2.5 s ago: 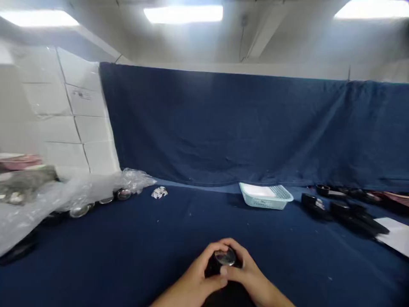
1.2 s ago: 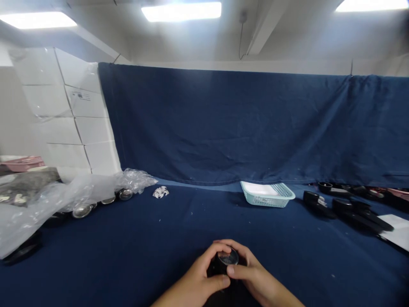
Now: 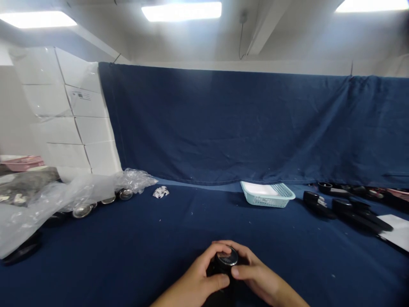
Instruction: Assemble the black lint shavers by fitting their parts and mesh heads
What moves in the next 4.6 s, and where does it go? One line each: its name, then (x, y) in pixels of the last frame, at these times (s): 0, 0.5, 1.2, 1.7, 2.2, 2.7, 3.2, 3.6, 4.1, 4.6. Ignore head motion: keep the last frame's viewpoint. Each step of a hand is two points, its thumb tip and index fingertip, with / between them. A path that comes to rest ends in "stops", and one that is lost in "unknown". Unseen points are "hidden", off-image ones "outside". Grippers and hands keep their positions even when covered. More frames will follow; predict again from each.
black lint shaver with silver mesh head: (226, 287) (226, 286) (225, 284) (223, 285) (227, 279) (243, 260) (248, 264) (247, 268) stops
left hand: (229, 282)/(232, 253) (230, 283)/(232, 254) (230, 279)/(231, 252) (228, 278)/(231, 251) (234, 268)/(235, 244) (248, 247)/(248, 229) (248, 250)/(246, 233) (247, 254)/(247, 234) (250, 257)/(249, 237) (243, 254)/(249, 242)
right hand: (231, 278)/(219, 248) (231, 272)/(222, 251) (231, 275)/(219, 248) (231, 270)/(221, 248) (237, 263)/(226, 244) (246, 235)/(239, 220) (241, 245)/(237, 224) (245, 247)/(239, 223) (241, 249)/(242, 227) (238, 247)/(239, 228)

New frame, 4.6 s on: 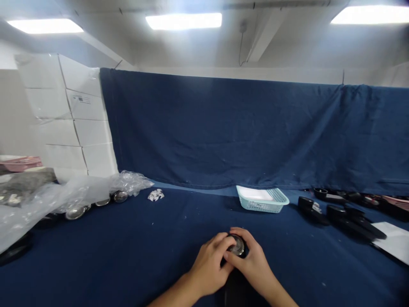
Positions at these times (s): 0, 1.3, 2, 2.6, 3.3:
black lint shaver with silver mesh head: (236, 276) (233, 274) (232, 262) (230, 262) (227, 263)
left hand: (233, 260)/(238, 248) (230, 253)/(231, 235) (225, 249)/(224, 230) (231, 249)/(223, 224) (225, 248)/(223, 230)
right hand: (227, 253)/(230, 234) (226, 248)/(229, 233) (236, 231)/(219, 239) (233, 233)/(214, 258) (231, 243)/(216, 261)

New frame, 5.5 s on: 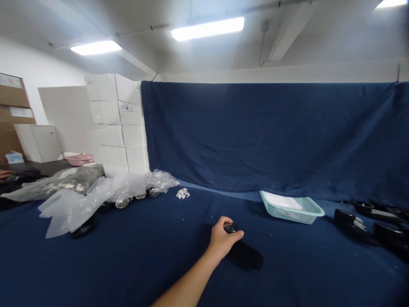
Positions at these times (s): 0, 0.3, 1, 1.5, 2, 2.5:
left hand: (242, 234)/(234, 225) (241, 232)/(231, 221) (247, 234)/(239, 212) (253, 243)/(244, 214) (252, 244)/(245, 214) (249, 242)/(243, 217)

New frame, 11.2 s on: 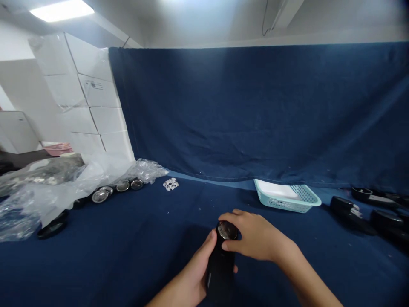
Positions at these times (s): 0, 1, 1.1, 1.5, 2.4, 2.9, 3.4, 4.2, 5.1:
black lint shaver with silver mesh head: (222, 264) (213, 247) (210, 246) (208, 247) (209, 243) (219, 230) (221, 226) (220, 235) (225, 259)
left hand: (216, 230)/(227, 237) (213, 228)/(217, 224) (210, 224)/(218, 227) (208, 222)/(220, 232) (217, 230)/(214, 222) (211, 224)/(218, 229) (212, 225)/(218, 226) (224, 242)/(223, 232) (230, 250)/(229, 233)
right hand: (229, 243)/(219, 224) (217, 214)/(222, 217) (217, 215)/(219, 216) (218, 218)/(218, 216) (221, 217)/(216, 220) (234, 211)/(224, 215) (236, 210)/(226, 214) (234, 219)/(232, 213) (240, 232)/(234, 231)

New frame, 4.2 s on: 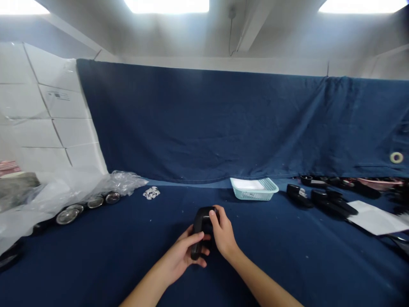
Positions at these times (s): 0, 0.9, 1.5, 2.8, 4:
black lint shaver with silver mesh head: (201, 229) (206, 249) (207, 249) (206, 245) (216, 233)
left hand: (204, 233)/(204, 227) (209, 239)/(209, 227) (210, 239)/(210, 226) (210, 236)/(211, 226) (213, 243)/(213, 230)
right hand: (212, 213)/(211, 209) (217, 222)/(213, 224) (216, 222)/(214, 232) (216, 220)/(212, 230) (232, 214)/(227, 214)

